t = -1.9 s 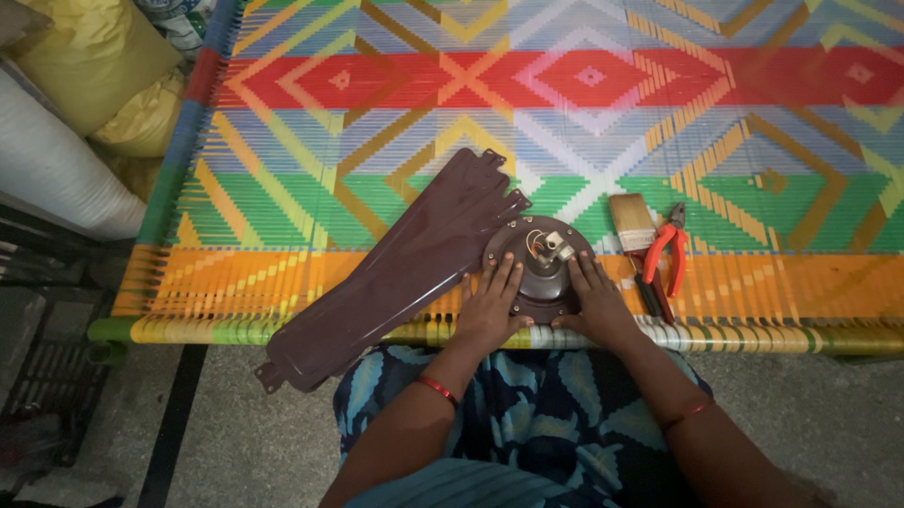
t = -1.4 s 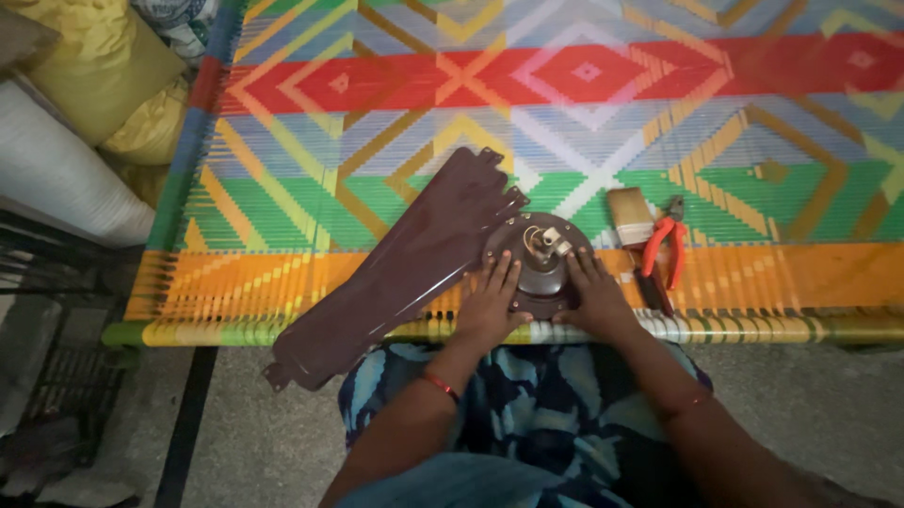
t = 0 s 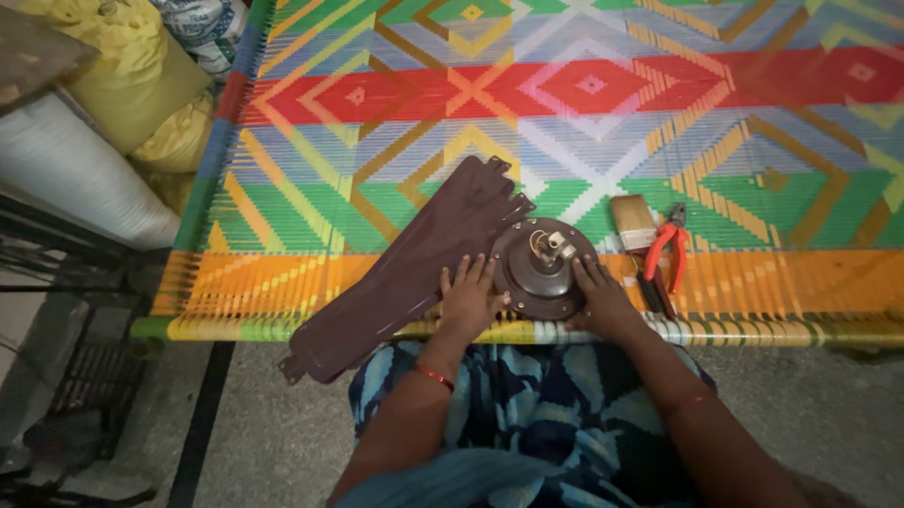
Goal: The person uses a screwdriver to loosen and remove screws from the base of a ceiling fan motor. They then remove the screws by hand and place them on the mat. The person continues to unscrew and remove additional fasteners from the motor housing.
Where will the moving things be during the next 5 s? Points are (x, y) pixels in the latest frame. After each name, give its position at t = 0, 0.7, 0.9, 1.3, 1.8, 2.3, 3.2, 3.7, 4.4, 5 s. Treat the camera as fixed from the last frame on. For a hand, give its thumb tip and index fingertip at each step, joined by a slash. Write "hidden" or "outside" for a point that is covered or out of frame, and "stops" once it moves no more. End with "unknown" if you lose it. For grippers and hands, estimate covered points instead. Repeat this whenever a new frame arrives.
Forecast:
stack of brown fan blades: (405, 272) (405, 272) (405, 272) (405, 272) (409, 282) (403, 286) (394, 289) (388, 290) (381, 308) (381, 311)
black-handled screwdriver: (647, 289) (647, 289) (647, 289) (647, 289) (647, 289) (630, 278) (589, 282) (587, 279) (595, 276) (597, 270)
red-handled pliers: (670, 244) (680, 244) (694, 258) (708, 280) stops
wide paintbrush: (638, 240) (638, 240) (638, 240) (648, 247) (658, 254) (667, 259) stops
left hand: (508, 299)/(491, 260) (469, 303)/(450, 253) (469, 305)/(444, 251) (470, 300)/(442, 251) (467, 305)/(443, 253) (465, 312)/(446, 253) (446, 294)/(409, 242) (438, 291)/(399, 241) (430, 311)/(384, 257) (508, 314)/(512, 311)
right hand: (569, 330)/(580, 260) (653, 256)/(691, 248) (692, 269)/(713, 260) (653, 297)/(664, 282) (650, 299)/(668, 284) (657, 298)/(662, 289) (607, 293)/(604, 279) (607, 291)/(603, 269) (606, 291)/(599, 267) (599, 288)/(604, 265)

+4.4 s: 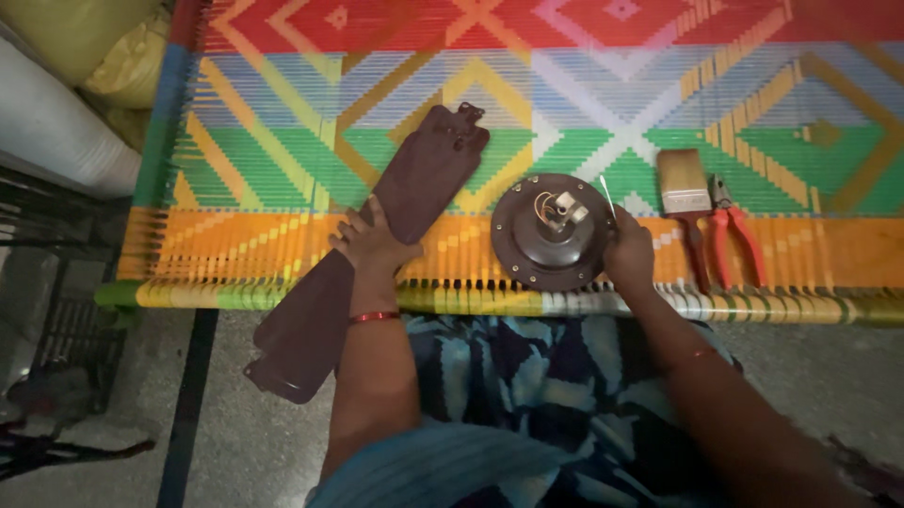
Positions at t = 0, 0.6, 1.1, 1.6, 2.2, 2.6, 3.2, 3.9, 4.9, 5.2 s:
round brown fan motor: (554, 231) (549, 228) (542, 227) (543, 223) stops
black-handled screwdriver: (614, 223) (611, 215) (611, 218) (614, 221) (622, 247) (637, 258) (633, 232) (624, 222) (622, 212) (611, 214)
left hand: (422, 252)/(370, 192) (505, 256)/(508, 251) (498, 249)/(494, 237) (494, 238)/(485, 214) (494, 224)/(468, 191) (496, 235)/(474, 204) (485, 231)/(482, 205) stops
right hand: (612, 232)/(607, 206) (603, 228)/(610, 203) (600, 230)/(601, 205) (605, 232)/(600, 217) (616, 263)/(619, 246) (644, 265)/(636, 245) (646, 224)/(661, 205) (631, 221)/(638, 200) (612, 215)/(627, 199) (618, 222)/(610, 194)

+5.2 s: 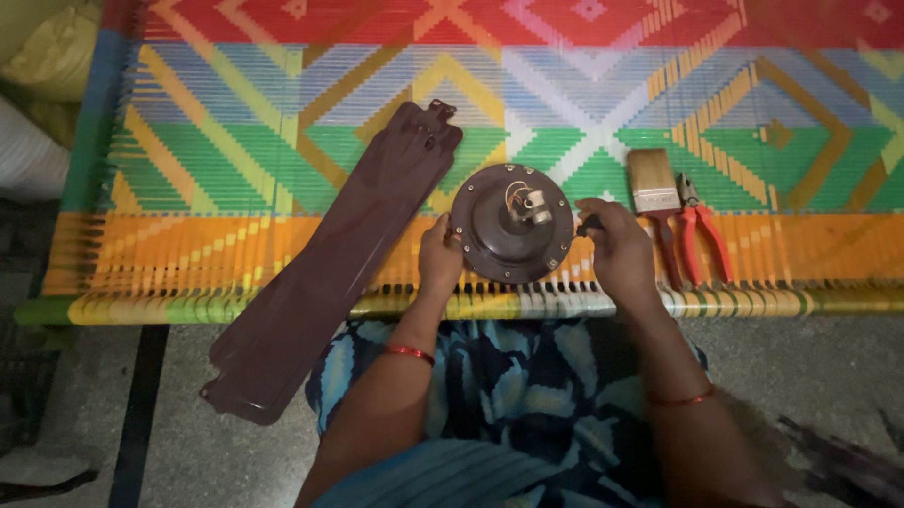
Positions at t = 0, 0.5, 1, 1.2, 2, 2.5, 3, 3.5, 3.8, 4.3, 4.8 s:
left hand: (456, 233)/(447, 211) (453, 233)/(447, 210) (463, 238)/(456, 228) (461, 238)/(455, 230) (469, 240)/(453, 197) (499, 247)/(479, 202) (488, 236)/(456, 198) (498, 248)/(478, 203) stops
right hand: (591, 230)/(584, 202) (599, 217)/(617, 184) (601, 213)/(604, 205) (607, 212)/(611, 192) (611, 210)/(605, 194) (612, 211)/(609, 192) (614, 210)/(617, 191) (608, 210)/(610, 195) (595, 212)/(611, 205) (599, 211)/(607, 195) (615, 210)/(615, 190)

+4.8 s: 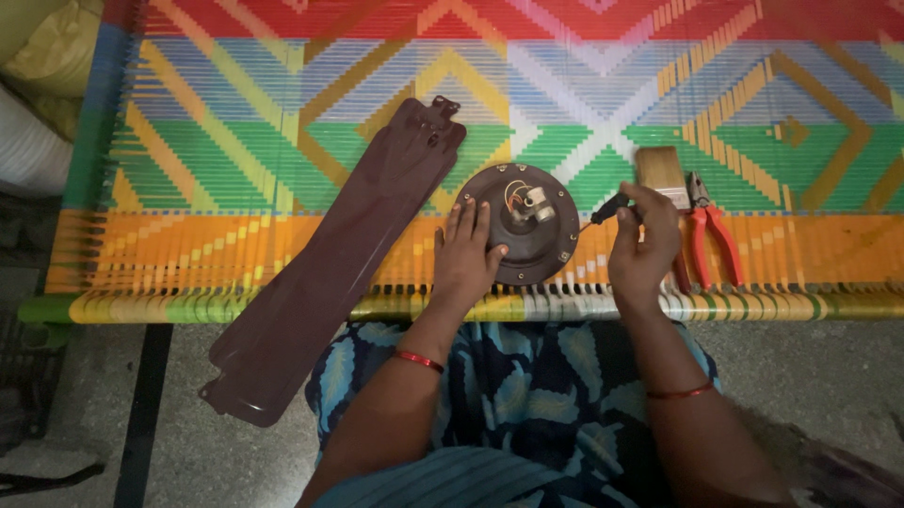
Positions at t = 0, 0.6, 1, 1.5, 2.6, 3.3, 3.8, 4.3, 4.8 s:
black-handled screwdriver: (603, 212) (603, 219) (602, 215) (602, 216) (604, 216) (605, 210) (608, 211) (609, 212) (668, 207)
left hand: (505, 248)/(484, 202) (504, 248)/(484, 201) (504, 247)/(484, 201) (470, 223)/(450, 199) (462, 230)/(465, 225) (464, 229)/(449, 205) (463, 232)/(449, 208) (465, 229)/(451, 202) (466, 231)/(451, 201)
right hand: (624, 209)/(625, 189) (615, 210)/(619, 199) (601, 213)/(612, 197) (601, 216)/(610, 209) (611, 208)/(617, 197) (625, 208)/(622, 191) (626, 207)/(632, 189) (620, 208)/(637, 185) (668, 203)/(665, 177)

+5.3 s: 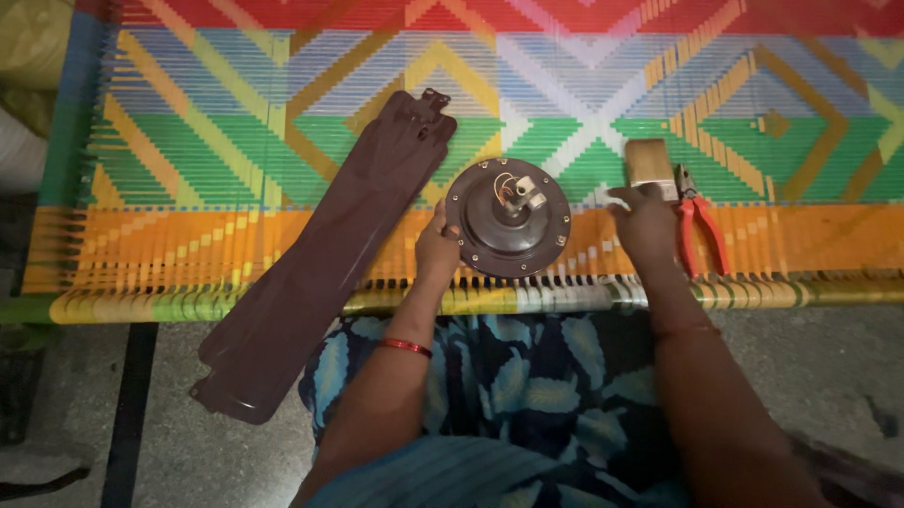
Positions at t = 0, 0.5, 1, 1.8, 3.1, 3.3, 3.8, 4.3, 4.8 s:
black-handled screwdriver: (619, 207) (581, 219) (591, 228) (609, 238) (636, 196) (644, 207) (606, 218) (599, 218) (585, 226)
right hand: (610, 207)/(611, 195) (563, 224)/(572, 216) (582, 212)/(574, 205) (599, 210)/(598, 204) (624, 202)/(639, 172) (638, 203)/(655, 170) (614, 205)/(628, 191) (601, 208)/(612, 193) (582, 208)/(598, 209)

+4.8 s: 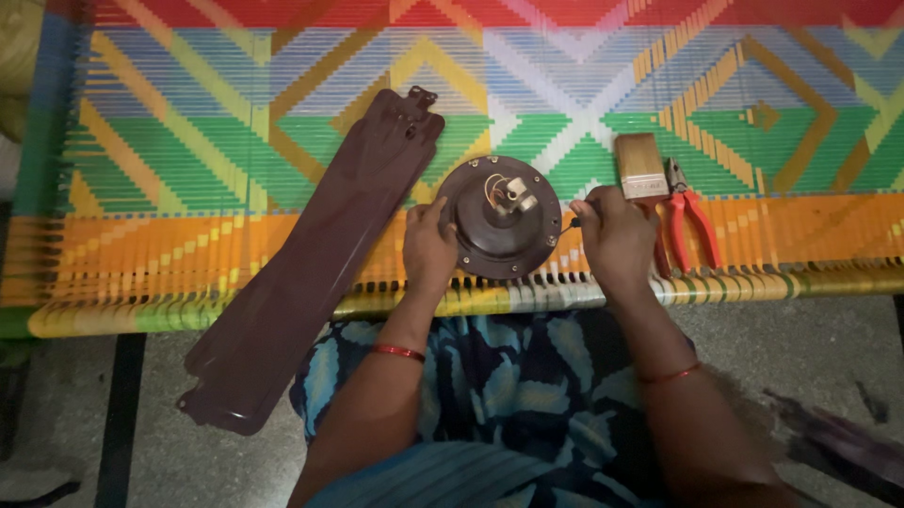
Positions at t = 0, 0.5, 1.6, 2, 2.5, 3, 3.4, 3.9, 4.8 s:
black-handled screwdriver: (578, 222) (587, 215) (596, 206) (594, 207) (593, 206) (594, 207) (595, 202) (599, 205) (595, 198)
right hand: (574, 203)/(591, 203) (595, 204)/(610, 187) (620, 194)/(627, 172) (620, 194)/(628, 175) (611, 194)/(621, 178) (607, 195)/(617, 185) (616, 193)/(617, 174) (614, 190)/(633, 164) (616, 183)/(622, 166)

